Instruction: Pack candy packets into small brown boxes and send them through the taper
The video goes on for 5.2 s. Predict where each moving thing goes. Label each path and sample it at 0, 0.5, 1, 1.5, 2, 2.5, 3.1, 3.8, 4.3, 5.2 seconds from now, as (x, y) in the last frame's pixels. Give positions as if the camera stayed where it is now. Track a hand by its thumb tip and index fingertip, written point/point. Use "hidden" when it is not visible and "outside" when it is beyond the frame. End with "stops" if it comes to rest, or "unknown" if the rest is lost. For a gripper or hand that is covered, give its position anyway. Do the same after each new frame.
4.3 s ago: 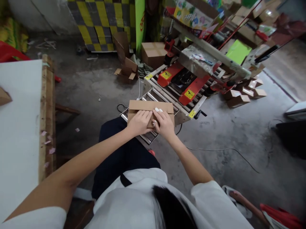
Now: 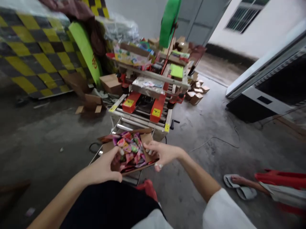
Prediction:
small brown candy box: (131, 151) (131, 145) (131, 145) (131, 147) (132, 144) (129, 147) (129, 153) (132, 142) (139, 109) hidden
left hand: (124, 177)/(122, 162) (127, 150)/(122, 149) (126, 150)/(130, 142) (127, 144)/(127, 144) (123, 142)/(126, 135) (129, 147)/(138, 143) (119, 147)/(119, 151) (133, 157)/(125, 134) (149, 115)/(135, 106) unknown
right hand: (152, 175)/(139, 149) (143, 149)/(143, 143) (133, 145)/(126, 137) (134, 142)/(131, 144) (133, 140)/(130, 143) (135, 137)/(134, 124) (134, 144)/(139, 146) (139, 133)/(135, 131) (149, 161)/(147, 154) (134, 187)/(132, 183)

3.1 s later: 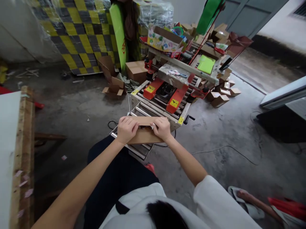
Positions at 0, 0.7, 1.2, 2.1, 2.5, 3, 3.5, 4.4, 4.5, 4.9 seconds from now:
small brown candy box: (144, 130) (148, 122) (159, 96) hidden hidden hidden hidden hidden hidden hidden
small brown candy box: hidden hidden hidden outside outside (56, 170) (136, 132) (136, 131) (137, 132) (139, 128)
left hand: (138, 122)/(136, 126) (146, 135)/(143, 114) (167, 103)/(156, 92) outside outside (124, 171)/(113, 185) (159, 139)/(162, 138) (139, 141)/(147, 131) (141, 139)/(146, 130) (140, 138)/(145, 129)
right hand: (150, 123)/(153, 127) (155, 116)/(152, 114) (158, 144)/(158, 138) (142, 159)/(141, 156) (78, 187)/(80, 180) unknown

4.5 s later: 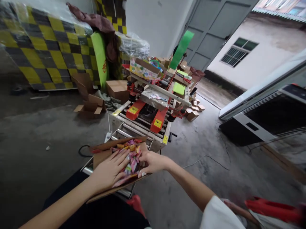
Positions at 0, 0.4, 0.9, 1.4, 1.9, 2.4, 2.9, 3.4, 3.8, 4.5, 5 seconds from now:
small brown candy box: (120, 164) (124, 159) (125, 159) (124, 155) (125, 158) (125, 157) (126, 156) (127, 157) (126, 157) (124, 157) (131, 167)
left hand: (126, 172)/(132, 159) (125, 172)/(130, 157) (127, 168)/(135, 157) (136, 176)/(131, 158) (138, 176)/(131, 160) (99, 149)/(95, 150) (115, 147)/(115, 149) (121, 152)/(124, 147) (123, 155)/(131, 146) (124, 159)/(126, 158) (129, 161)/(125, 143)
right hand: (137, 177)/(143, 171) (141, 178)/(145, 168) (139, 158)/(136, 144) (131, 152)/(125, 154) (132, 147)/(128, 141) (124, 150)/(118, 147) (129, 146)/(124, 144) (132, 147)/(128, 146) (137, 146)/(135, 141) (131, 151)/(127, 150) (140, 159)/(139, 151)

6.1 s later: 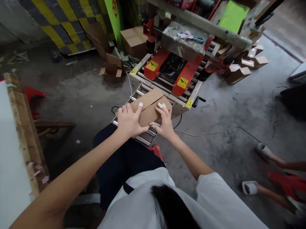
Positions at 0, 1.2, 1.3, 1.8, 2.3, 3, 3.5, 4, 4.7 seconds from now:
small brown candy box: (150, 107) (159, 84) (156, 81) (169, 68) hidden hidden hidden hidden hidden
small brown candy box: hidden hidden hidden hidden outside outside outside (105, 121) (148, 118)
left hand: (149, 126)/(140, 104) (164, 94)/(152, 78) (164, 93)/(150, 78) (169, 85)/(162, 69) (94, 147)/(95, 141) outside unknown
right hand: (151, 120)/(156, 106) (163, 130)/(169, 124) (166, 135)/(171, 128) (162, 141)/(164, 132) (159, 136)/(159, 131) (139, 152)/(136, 147) (39, 182)/(31, 192) (147, 117)/(138, 124) (173, 113)/(169, 104)

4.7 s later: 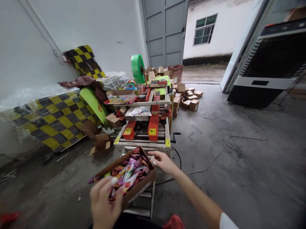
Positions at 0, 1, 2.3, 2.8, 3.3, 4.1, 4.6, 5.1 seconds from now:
small brown candy box: (125, 177) (126, 176) (129, 180) (133, 177) (134, 179) (133, 153) (136, 133) hidden
left hand: (120, 185)/(118, 176) (130, 180)/(136, 168) (118, 174)/(122, 170) (124, 174)/(126, 166) (136, 185)/(127, 176) (141, 162)/(126, 152) (144, 148)/(133, 141) unknown
right hand: (150, 161)/(147, 154) (144, 188)/(140, 178) unknown

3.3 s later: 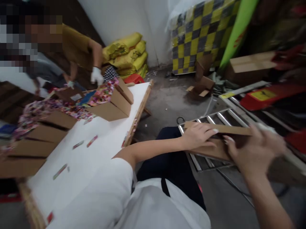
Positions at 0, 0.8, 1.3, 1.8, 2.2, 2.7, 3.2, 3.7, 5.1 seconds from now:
small brown candy box: (222, 141) (245, 121) (295, 103) hidden hidden hidden hidden hidden hidden
small brown candy box: (109, 105) (109, 105) (109, 105) (119, 102) (112, 107) (137, 120) (211, 136) (227, 137) (223, 137)
left hand: (218, 146)/(214, 131) (244, 138)/(235, 113) (271, 133)/(263, 109) (122, 99)/(113, 99) (105, 103)/(102, 106) (160, 148)/(166, 136) (257, 172)/(254, 179) (192, 127)/(185, 126) (200, 135)/(207, 132)
right hand: (225, 138)/(245, 125) (246, 155)/(257, 147) (230, 191)/(236, 187) (222, 177)/(221, 171) (166, 149)/(166, 144) (173, 138)/(163, 138) (238, 160)/(236, 163) (255, 170)/(257, 146) (231, 155)/(230, 140)

